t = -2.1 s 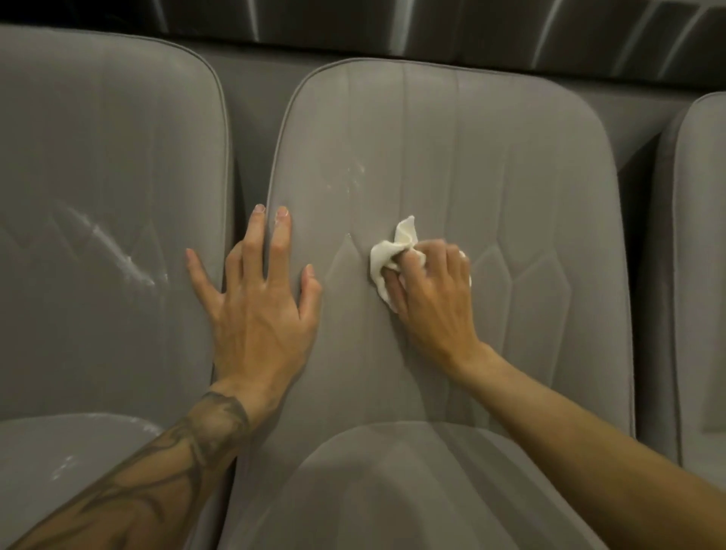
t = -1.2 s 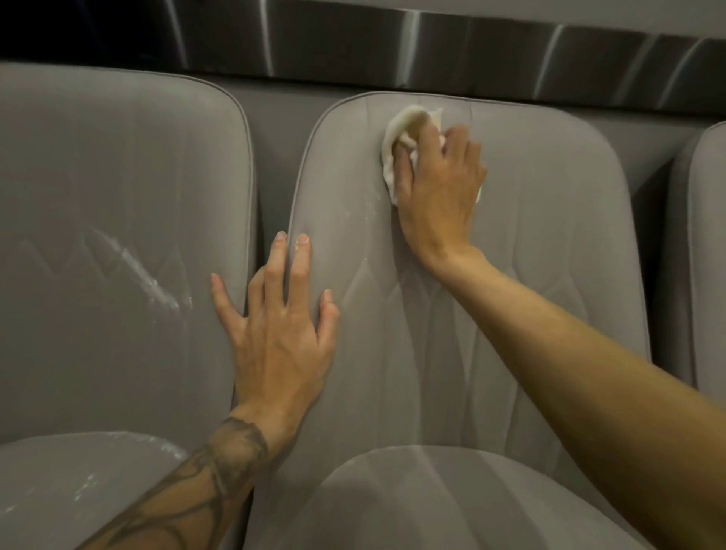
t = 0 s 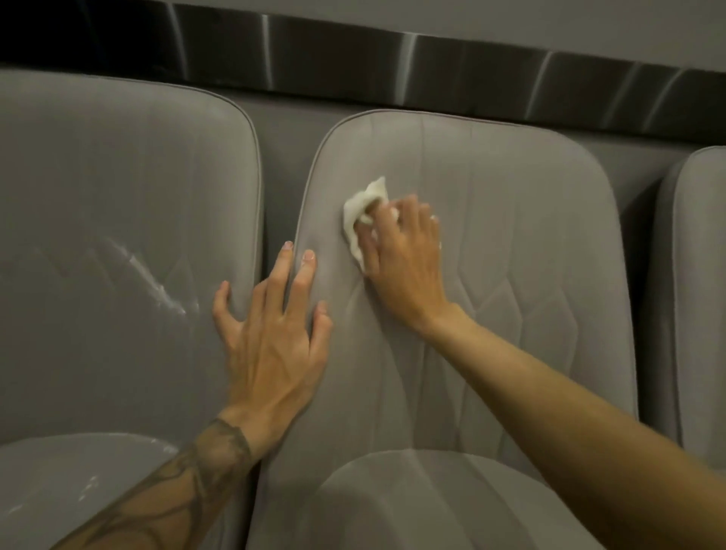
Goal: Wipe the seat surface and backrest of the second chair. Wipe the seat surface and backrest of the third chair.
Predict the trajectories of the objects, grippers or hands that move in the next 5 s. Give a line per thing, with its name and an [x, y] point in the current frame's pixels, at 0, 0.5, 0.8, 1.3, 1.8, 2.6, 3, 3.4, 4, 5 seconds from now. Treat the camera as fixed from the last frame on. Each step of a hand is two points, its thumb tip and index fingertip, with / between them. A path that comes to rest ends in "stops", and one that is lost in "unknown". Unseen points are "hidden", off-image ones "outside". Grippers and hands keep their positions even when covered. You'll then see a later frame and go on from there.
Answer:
white cleaning cloth: [366, 213] [363, 312] [345, 389] [345, 220] [313, 139] [285, 387] [296, 406] [269, 397] outside outside
left hand: [315, 305]/[303, 252] [305, 308]/[299, 253] [303, 308]/[298, 255] [300, 314]/[285, 261] [247, 308]/[230, 258] [245, 308]/[229, 259] [244, 307]/[229, 257] [244, 307]/[230, 257] [206, 459]/[208, 413] outside
right hand: [365, 222]/[378, 217] [363, 320]/[371, 318] [340, 397]/[351, 388] [345, 229]/[359, 214] [305, 145]/[326, 133] [279, 396]/[300, 387] [294, 421]/[309, 415] [266, 408]/[283, 394] outside/[267, 529] outside/[175, 532]

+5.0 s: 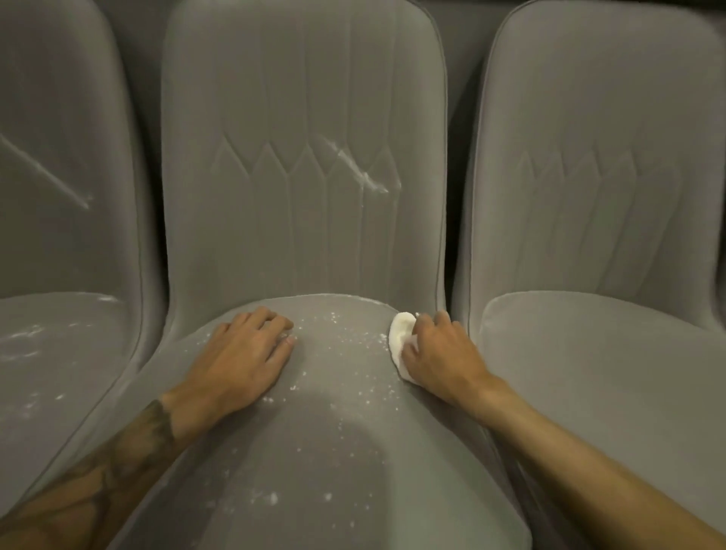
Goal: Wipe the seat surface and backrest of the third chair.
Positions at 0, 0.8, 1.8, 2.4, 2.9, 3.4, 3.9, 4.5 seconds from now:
white cleaning cloth: [404, 340] [337, 315] [331, 309] [357, 306] [352, 343] [378, 359] [391, 347] [323, 364]
left hand: [290, 335]/[291, 325] [234, 335]/[238, 331] [221, 345]/[231, 328] [215, 349]/[226, 327] [219, 345]/[228, 329] stops
right hand: [410, 339]/[420, 327] [340, 318]/[351, 307] [335, 311]/[348, 307] [358, 307]/[371, 302] [353, 351]/[364, 347] [378, 362]/[386, 359] [391, 347]/[401, 343] [326, 371]/[334, 366]

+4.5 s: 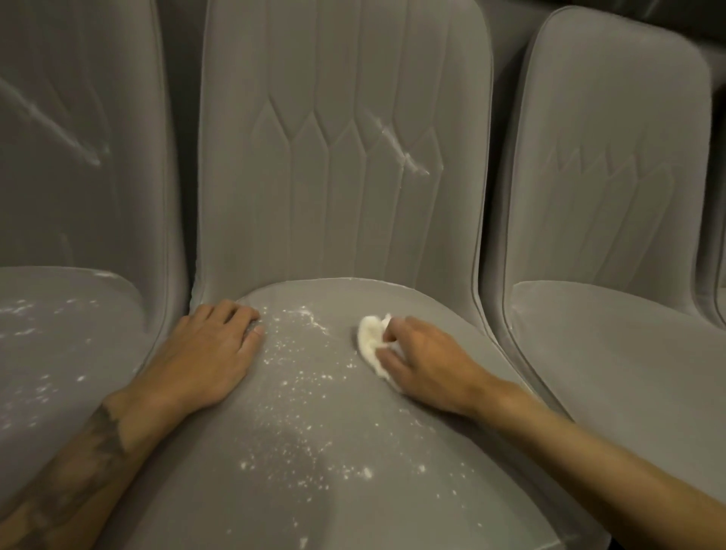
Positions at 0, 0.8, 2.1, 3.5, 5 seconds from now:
white cleaning cloth: [375, 342] [366, 289] [307, 293] [296, 361] [278, 297]
left hand: [258, 323]/[260, 315] [257, 324]/[262, 313] [219, 322]/[221, 322] [212, 314]/[222, 310] [200, 320]/[220, 303]
right hand: [381, 349]/[386, 345] [368, 293]/[379, 290] [309, 296]/[320, 293] [300, 367]/[309, 365] [281, 296]/[291, 292]

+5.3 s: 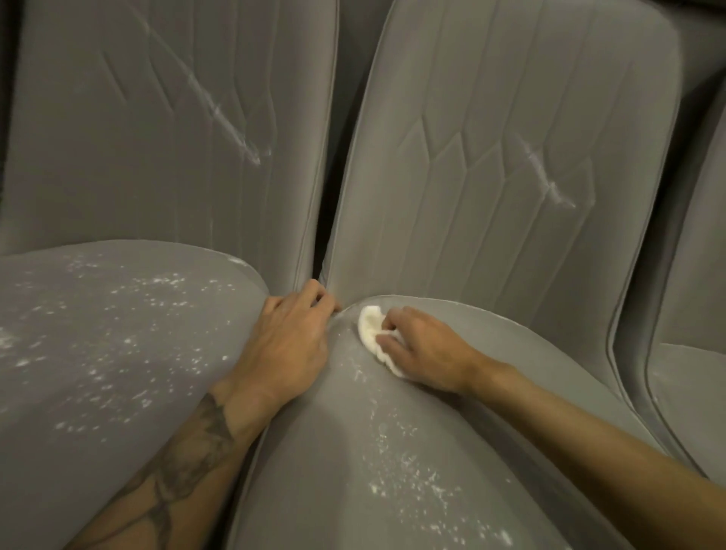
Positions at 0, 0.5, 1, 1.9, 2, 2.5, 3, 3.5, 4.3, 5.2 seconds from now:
white cleaning cloth: [374, 332] [363, 310] [348, 310] [359, 342] [339, 386] [405, 396] [471, 401] [555, 418] [618, 485] [608, 515]
left hand: [319, 323]/[339, 309] [314, 325]/[339, 300] [314, 327]/[340, 299] [313, 333]/[332, 313] [326, 330]/[333, 317] [326, 340]/[331, 332] [335, 356]/[326, 327] [338, 374]/[331, 338] [335, 381]/[334, 336] [301, 450]/[300, 381]
right hand: [379, 336]/[385, 336] [369, 313]/[375, 311] [348, 311]/[354, 311] [363, 349]/[369, 348] [344, 394]/[353, 392] [414, 403]/[420, 402] [482, 412]/[482, 408] [568, 428]/[567, 427] [620, 498]/[626, 504] [613, 528]/[623, 537]

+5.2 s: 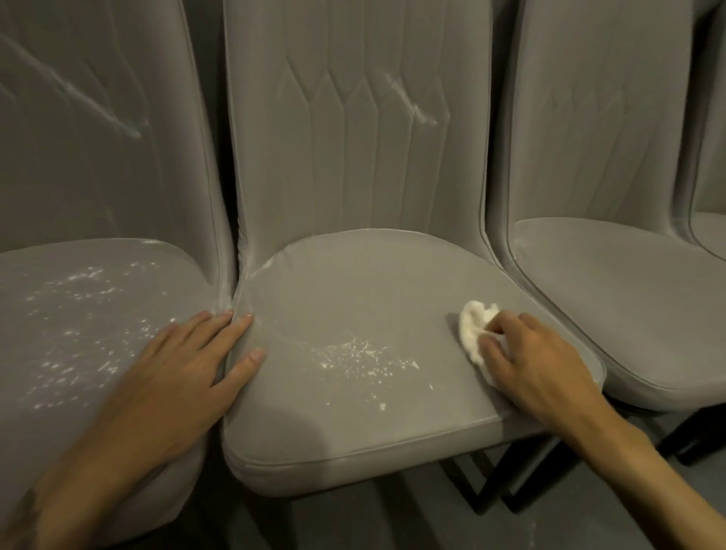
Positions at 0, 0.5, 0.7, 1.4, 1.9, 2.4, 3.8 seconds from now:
white cleaning cloth: [479, 330] [470, 337] [390, 348] [364, 309] [310, 339] [296, 301] [244, 285]
left hand: [259, 351]/[247, 318] [255, 363]/[247, 323] [233, 384]/[259, 312] [247, 361]/[247, 314] [239, 355]/[249, 308] [240, 348]/[250, 310] [204, 352]/[217, 324]
right hand: [481, 335]/[489, 339] [476, 341]/[481, 343] [397, 359]/[407, 355] [371, 307]/[379, 304] [319, 344]/[327, 342] [302, 302]/[310, 301] [246, 285]/[256, 283]

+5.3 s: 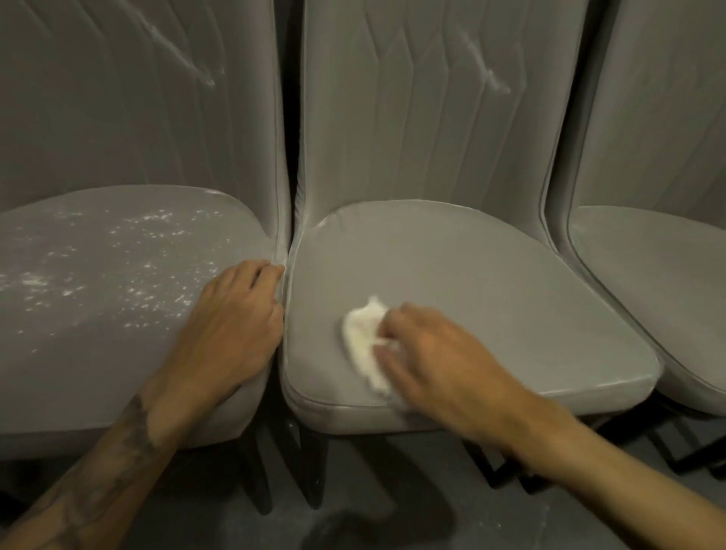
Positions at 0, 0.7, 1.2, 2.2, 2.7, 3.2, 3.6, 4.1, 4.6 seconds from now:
white cleaning cloth: [368, 339] [360, 363] [331, 374] [284, 260] [283, 285] [284, 270] [285, 300] [280, 354] [307, 374]
left hand: [272, 302]/[276, 277] [271, 300]/[273, 276] [270, 300]/[269, 275] [269, 294]/[284, 281] [257, 293]/[266, 282] [255, 303]/[266, 274] [257, 302]/[263, 270] [251, 299]/[262, 273] [250, 304]/[262, 276]
right hand: [377, 340]/[381, 336] [366, 372]/[373, 370] [340, 392]/[349, 387] [292, 259]/[299, 258] [290, 282]/[295, 278] [292, 270]/[299, 270] [291, 300]/[297, 294] [269, 351]/[290, 357] [300, 385]/[323, 384]

